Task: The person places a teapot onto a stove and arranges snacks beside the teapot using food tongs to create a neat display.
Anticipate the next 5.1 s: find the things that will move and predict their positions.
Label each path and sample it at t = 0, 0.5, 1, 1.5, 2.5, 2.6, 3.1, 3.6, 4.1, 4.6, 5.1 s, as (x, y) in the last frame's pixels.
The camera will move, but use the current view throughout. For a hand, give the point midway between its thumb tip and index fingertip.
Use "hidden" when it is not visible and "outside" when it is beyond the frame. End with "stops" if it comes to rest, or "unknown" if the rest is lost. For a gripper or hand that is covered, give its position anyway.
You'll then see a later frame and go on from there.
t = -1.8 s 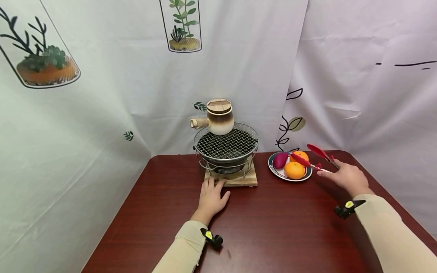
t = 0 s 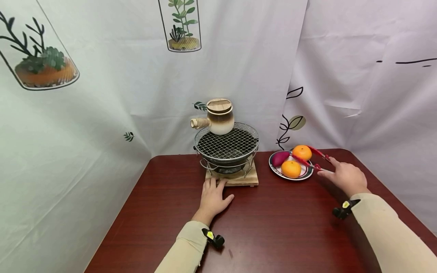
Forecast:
red-tipped metal tongs: (315, 168) (317, 160) (317, 150) (314, 144) (305, 135) (303, 134) (295, 133) (285, 132) (275, 134) (267, 136) (262, 139)
orange: (302, 153) (302, 145) (301, 136) (297, 130) (287, 123) (285, 122) (276, 121) (267, 120) (257, 122) (250, 125) (245, 129)
right hand: (324, 166) (325, 158) (325, 148) (323, 142) (314, 132) (312, 132) (302, 130) (291, 129) (281, 130) (273, 132) (268, 135)

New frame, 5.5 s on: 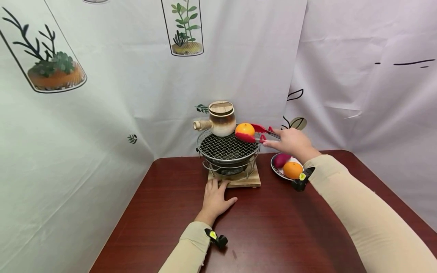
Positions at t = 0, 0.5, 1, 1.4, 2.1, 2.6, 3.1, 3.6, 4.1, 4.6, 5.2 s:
red-tipped metal tongs: (262, 140) (261, 141) (261, 141) (261, 142) (286, 138) (308, 151) (318, 165) (317, 174) (315, 179) (316, 179) (318, 170)
orange: (293, 170) (293, 170) (293, 170) (293, 170) (293, 170) (293, 170) (293, 170) (293, 170) (293, 170) (293, 170) (295, 160)
right hand: (266, 137) (266, 137) (266, 137) (268, 136) (293, 132) (317, 146) (327, 162) (327, 172) (325, 176) (325, 177) (328, 168)

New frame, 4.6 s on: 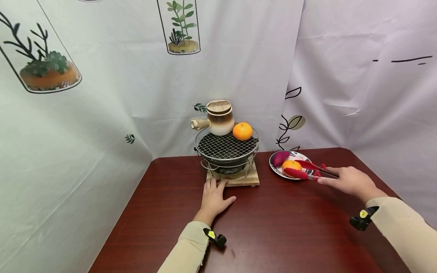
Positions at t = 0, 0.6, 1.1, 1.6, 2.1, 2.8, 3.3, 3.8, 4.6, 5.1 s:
red-tipped metal tongs: (314, 177) (317, 168) (315, 157) (311, 151) (305, 146) (287, 143) (276, 144) (264, 146) (258, 150) (257, 150)
orange: (292, 168) (293, 159) (291, 148) (285, 141) (278, 136) (261, 134) (249, 136) (237, 139) (233, 143) (232, 143)
right hand: (324, 175) (326, 167) (325, 155) (321, 148) (314, 142) (294, 138) (282, 138) (270, 141) (264, 145) (262, 145)

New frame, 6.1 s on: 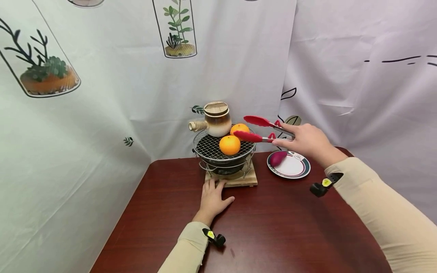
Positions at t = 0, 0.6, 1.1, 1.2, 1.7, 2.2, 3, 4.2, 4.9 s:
red-tipped metal tongs: (269, 140) (287, 143) (291, 153) (291, 155) (288, 167) (289, 172) (292, 173) (292, 171) (297, 163)
purple sweet potato: (278, 159) (278, 159) (278, 159) (278, 159) (278, 159) (278, 159) (278, 159) (276, 156) (280, 145)
right hand: (276, 133) (295, 138) (300, 149) (300, 151) (297, 164) (298, 169) (302, 172) (299, 171) (305, 162)

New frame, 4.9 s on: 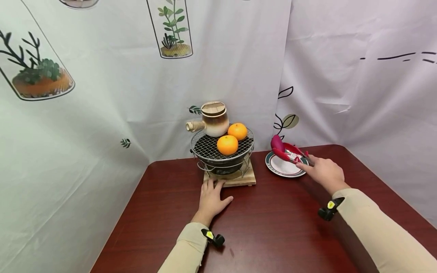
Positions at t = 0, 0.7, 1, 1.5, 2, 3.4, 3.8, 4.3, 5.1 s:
red-tipped metal tongs: (295, 162) (295, 149) (292, 144) (285, 139) (269, 136) (233, 152) (226, 154) stops
purple sweet potato: (277, 144) (275, 129) (271, 124) (260, 117) (243, 115) (205, 137) (200, 142) (200, 143) (207, 144)
right hand: (302, 160) (302, 146) (300, 141) (292, 134) (276, 131) (237, 144) (228, 146) stops

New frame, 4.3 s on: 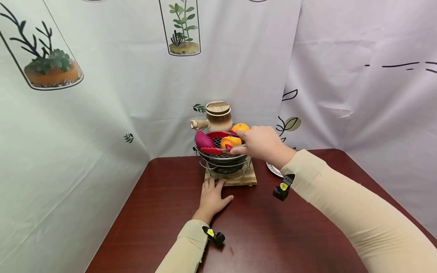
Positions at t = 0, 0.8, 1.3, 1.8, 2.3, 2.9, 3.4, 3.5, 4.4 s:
red-tipped metal tongs: (227, 151) (228, 151) (227, 150) (228, 147) (261, 129) (300, 128) (316, 131) (318, 132) (327, 150)
right hand: (231, 144) (232, 143) (231, 143) (232, 138) (267, 121) (309, 122) (328, 127) (331, 129) (341, 157)

